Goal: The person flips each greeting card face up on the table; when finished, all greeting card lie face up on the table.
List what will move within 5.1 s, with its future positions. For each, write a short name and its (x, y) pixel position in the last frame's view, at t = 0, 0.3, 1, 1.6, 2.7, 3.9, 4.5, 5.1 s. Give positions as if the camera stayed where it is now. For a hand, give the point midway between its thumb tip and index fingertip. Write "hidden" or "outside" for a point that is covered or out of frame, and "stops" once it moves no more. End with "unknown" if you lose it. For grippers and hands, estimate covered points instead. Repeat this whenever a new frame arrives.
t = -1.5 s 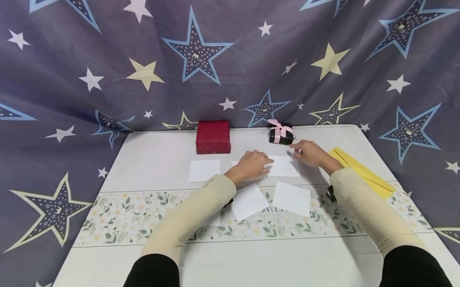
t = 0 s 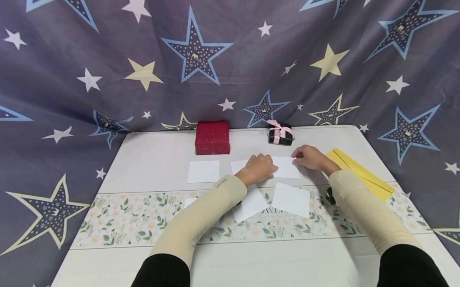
pink carnation greeting card: (284, 167) (284, 167) (284, 156) (286, 161) (286, 166) stops
left hand: (270, 172) (270, 171) (267, 149) (270, 159) (268, 167) (272, 200) stops
right hand: (288, 159) (287, 157) (293, 150) (294, 162) (294, 173) (300, 189) (303, 194) (302, 195)

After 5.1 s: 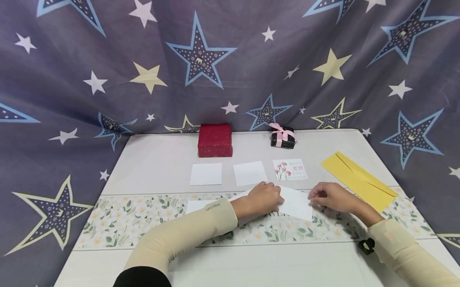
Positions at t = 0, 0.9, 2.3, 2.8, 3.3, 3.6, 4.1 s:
red and black calligraphy greeting card: (295, 203) (295, 203) (298, 191) (298, 192) (301, 197) stops
left hand: (276, 206) (276, 206) (272, 194) (276, 191) (276, 197) stops
right hand: (304, 198) (305, 195) (309, 184) (308, 189) (306, 198) stops

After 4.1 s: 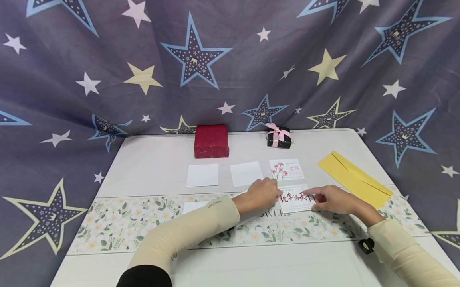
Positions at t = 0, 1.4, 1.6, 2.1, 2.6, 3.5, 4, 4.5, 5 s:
left hand: (275, 195) (247, 180) (240, 176) (231, 178) (233, 182) (233, 182) (232, 181) (227, 176) (228, 176)
right hand: (301, 200) (280, 175) (274, 172) (261, 168) (253, 164) (253, 164) (254, 164) (257, 162) (258, 160)

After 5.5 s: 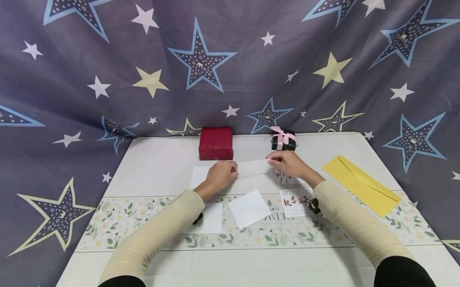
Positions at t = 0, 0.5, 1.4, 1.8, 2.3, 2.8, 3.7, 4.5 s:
left hand: (232, 173) (234, 169) (237, 173) (238, 174) (238, 176) (238, 177) (236, 190) (234, 214)
right hand: (263, 161) (264, 163) (261, 177) (260, 177) (260, 179) (259, 179) (255, 185) (253, 194)

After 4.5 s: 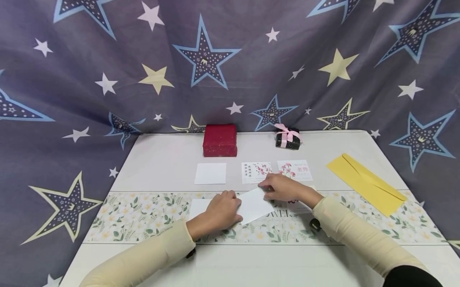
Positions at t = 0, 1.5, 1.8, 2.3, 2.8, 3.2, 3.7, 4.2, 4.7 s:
sunflower greeting card: (254, 205) (254, 198) (256, 193) (258, 188) (261, 194) (260, 198) (259, 200) stops
left hand: (237, 210) (235, 194) (237, 190) (238, 188) (240, 190) (241, 195) stops
right hand: (256, 191) (263, 185) (267, 184) (269, 186) (273, 198) (270, 202) (268, 206) (268, 205) (263, 199)

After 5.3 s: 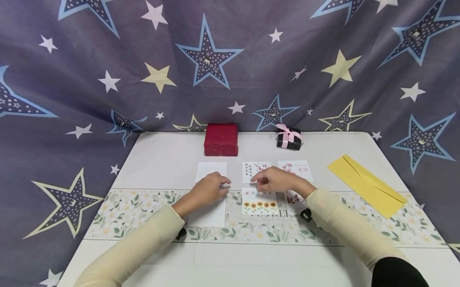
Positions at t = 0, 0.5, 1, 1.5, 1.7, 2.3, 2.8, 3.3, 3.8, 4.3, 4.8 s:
left hand: (225, 186) (205, 177) (197, 175) (194, 176) (195, 176) (194, 177) (193, 174) (192, 178) (196, 171) (199, 165) (206, 167)
right hand: (250, 185) (235, 172) (229, 164) (223, 164) (223, 165) (222, 165) (221, 163) (218, 164) (221, 162) (224, 169) (226, 175)

